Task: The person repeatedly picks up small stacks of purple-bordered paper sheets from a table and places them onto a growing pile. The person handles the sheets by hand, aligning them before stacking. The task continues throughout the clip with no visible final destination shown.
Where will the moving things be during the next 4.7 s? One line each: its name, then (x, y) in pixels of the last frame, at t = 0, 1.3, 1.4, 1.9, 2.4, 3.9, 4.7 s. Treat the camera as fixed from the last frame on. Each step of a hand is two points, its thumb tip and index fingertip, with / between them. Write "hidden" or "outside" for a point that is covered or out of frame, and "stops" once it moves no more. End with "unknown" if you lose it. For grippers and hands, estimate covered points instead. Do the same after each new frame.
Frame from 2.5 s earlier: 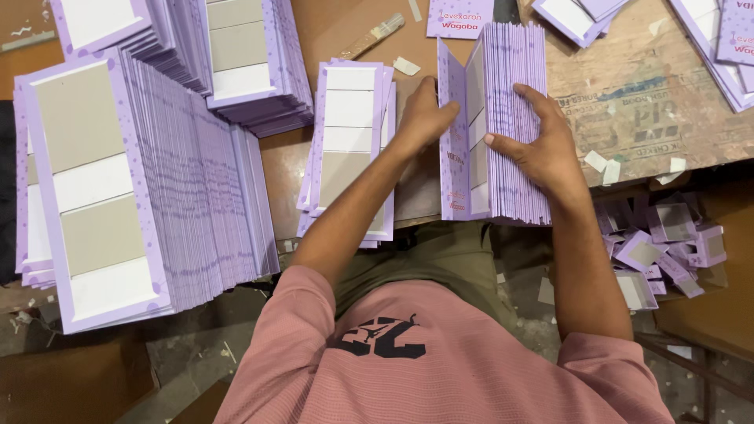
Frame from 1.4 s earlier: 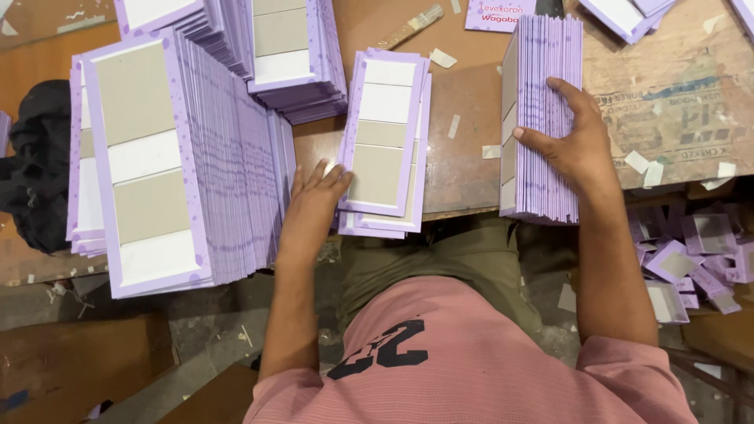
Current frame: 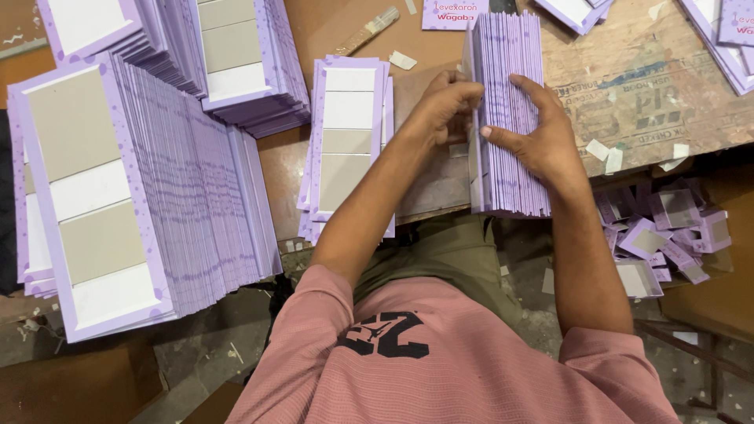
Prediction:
purple-bordered sheet: (474, 120) (314, 160) (319, 158) (338, 155) stops
purple-bordered sheet: hidden (474, 118) (475, 119) (476, 124) (475, 122) (464, 111) (392, 67)
left hand: (478, 93)/(468, 80) (292, 201)/(302, 188) (297, 203)/(303, 194) (481, 102)/(468, 93) (478, 101)/(464, 87) (477, 102)/(457, 79) (351, 115)/(350, 119)

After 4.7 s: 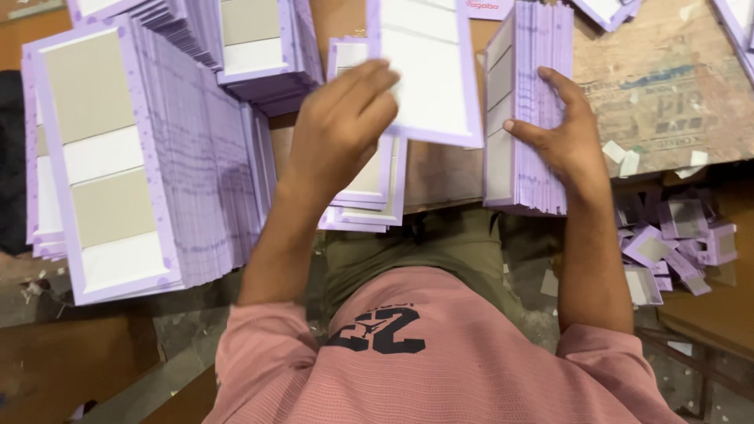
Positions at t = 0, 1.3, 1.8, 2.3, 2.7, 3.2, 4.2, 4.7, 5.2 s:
purple-bordered sheet: (424, 49) (366, 119) (366, 119) (366, 119) (366, 119) (366, 119) (366, 119) hidden hidden
purple-bordered sheet: (498, 108) (501, 113) (500, 110) (501, 110) (474, 113) (459, 95) (353, 222) (357, 138) (361, 134)
purple-bordered sheet: hidden hidden hidden hidden (503, 110) (503, 93) (506, 113) (508, 115) (513, 113)
stack of purple-bordered sheets: (541, 106) (538, 109) (538, 106) (538, 105) (543, 107) (541, 112) (549, 109) (551, 113) (558, 116)
left hand: (377, 97)/(377, 101) (516, 94)/(501, 71) (508, 81)/(499, 62) (512, 72)/(503, 77) (478, 57)/(476, 47) (425, 140)/(432, 128) (356, 255)/(340, 248) (393, 69)/(388, 61) (424, 72)/(423, 65)
right hand: (508, 126)/(541, 74) (501, 128)/(538, 71) (500, 126)/(538, 69) (499, 126)/(537, 69) (504, 127)/(542, 71) (511, 135)/(544, 79) (516, 129)/(550, 74) (517, 130)/(553, 74) (523, 129)/(558, 74)

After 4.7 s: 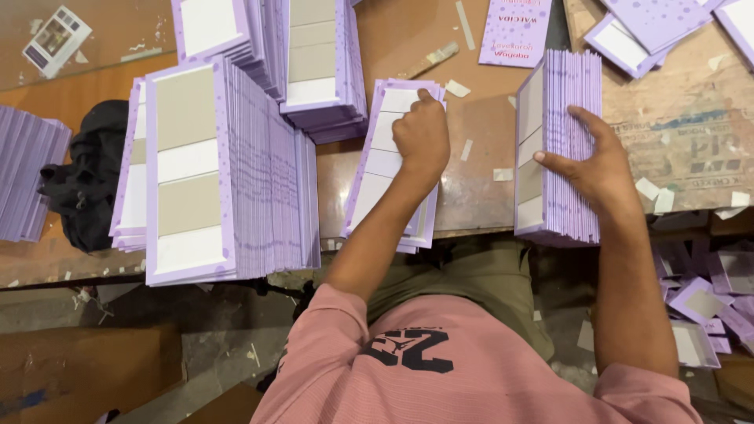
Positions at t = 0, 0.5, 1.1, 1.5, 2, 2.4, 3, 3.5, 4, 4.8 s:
purple-bordered sheet: (530, 147) (534, 146) (528, 149) (525, 148) (518, 147) (517, 141) (400, 149) (400, 172) stops
purple-bordered sheet: hidden hidden hidden hidden hidden (531, 164) (533, 168) (543, 169) (550, 176) (552, 164)
stack of purple-bordered sheets: (570, 145) (577, 146) (571, 143) (568, 143) (567, 144) (572, 156) (573, 166) (580, 168) (577, 175) (589, 166)
left hand: (424, 104)/(420, 97) (452, 108)/(451, 102) (545, 120)/(529, 98) (538, 119)/(521, 102) (526, 122)/(532, 116) (511, 123)/(528, 125) (368, 173)/(357, 149) (394, 176)/(379, 156) (567, 140)/(550, 118) (558, 121)/(536, 107)
right hand: (537, 159)/(571, 110) (543, 157)/(576, 110) (534, 154)/(570, 107) (534, 155)/(568, 112) (535, 152)/(570, 106) (537, 160)/(574, 110) (541, 169)/(576, 122) (552, 159)/(580, 119) (562, 157)/(576, 123) (570, 153)/(584, 120)

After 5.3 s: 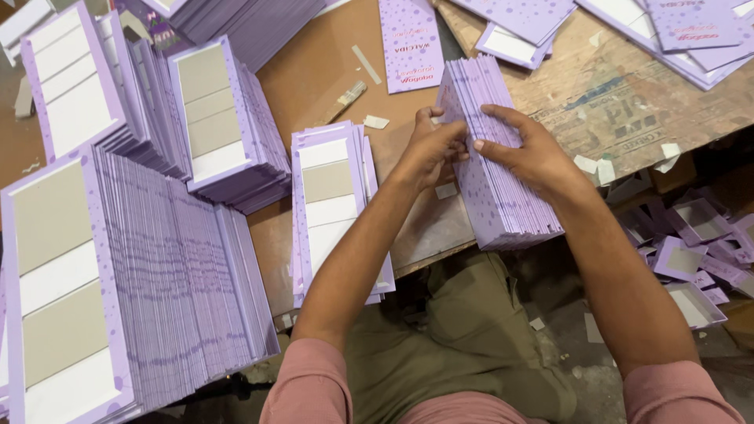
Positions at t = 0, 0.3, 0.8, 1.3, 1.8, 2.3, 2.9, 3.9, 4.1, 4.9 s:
purple-bordered sheet: (470, 159) (473, 157) (472, 157) (450, 163) (410, 154) (332, 208) (337, 208) (337, 208) (337, 208) hidden
purple-bordered sheet: hidden hidden hidden (468, 159) (468, 150) (462, 155) (468, 161) (440, 143) (421, 153) (330, 202)
left hand: (466, 127)/(441, 109) (470, 122)/(447, 106) (479, 110)/(469, 113) (450, 122)/(420, 110) (397, 145)/(376, 116) (323, 187)/(291, 153) (468, 121)/(453, 111) (423, 90)/(419, 95) unknown

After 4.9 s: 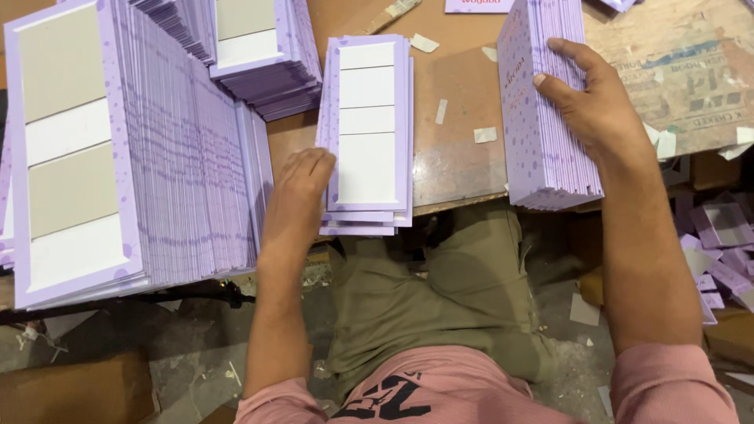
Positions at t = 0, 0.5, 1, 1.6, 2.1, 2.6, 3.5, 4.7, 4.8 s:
purple-bordered sheet: (520, 100) (527, 101) (529, 103) (486, 106) (379, 116) (369, 126) (365, 118) stops
purple-bordered sheet: hidden hidden hidden (523, 98) (522, 102) (521, 101) (521, 105) (519, 113) (520, 116)
left hand: (322, 177)/(335, 158) (526, 57)/(515, 41) (532, 60)/(508, 29) (472, 70)/(469, 56) (364, 74)/(340, 38) (400, 94)/(379, 45) (537, 65)/(515, 37) (529, 64)/(517, 73) (529, 65)/(515, 71)

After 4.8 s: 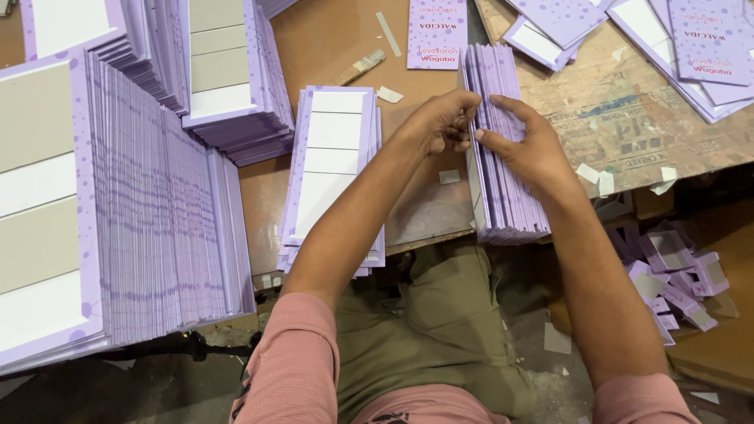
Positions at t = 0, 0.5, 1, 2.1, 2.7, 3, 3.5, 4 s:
purple-bordered sheet: (474, 153) (478, 155) (454, 149) (314, 156) (325, 156) stops
left hand: (475, 111)/(463, 115) (490, 109)/(481, 104) (458, 109)/(435, 91) (265, 220)/(271, 215) (465, 131)/(458, 110) (490, 114)/(466, 83) (489, 111)/(458, 85) (485, 112)/(487, 111)
right hand: (477, 136)/(491, 101) (486, 133)/(494, 102) (488, 135)/(497, 102) (481, 131)/(494, 95) (497, 126)/(497, 97) stops

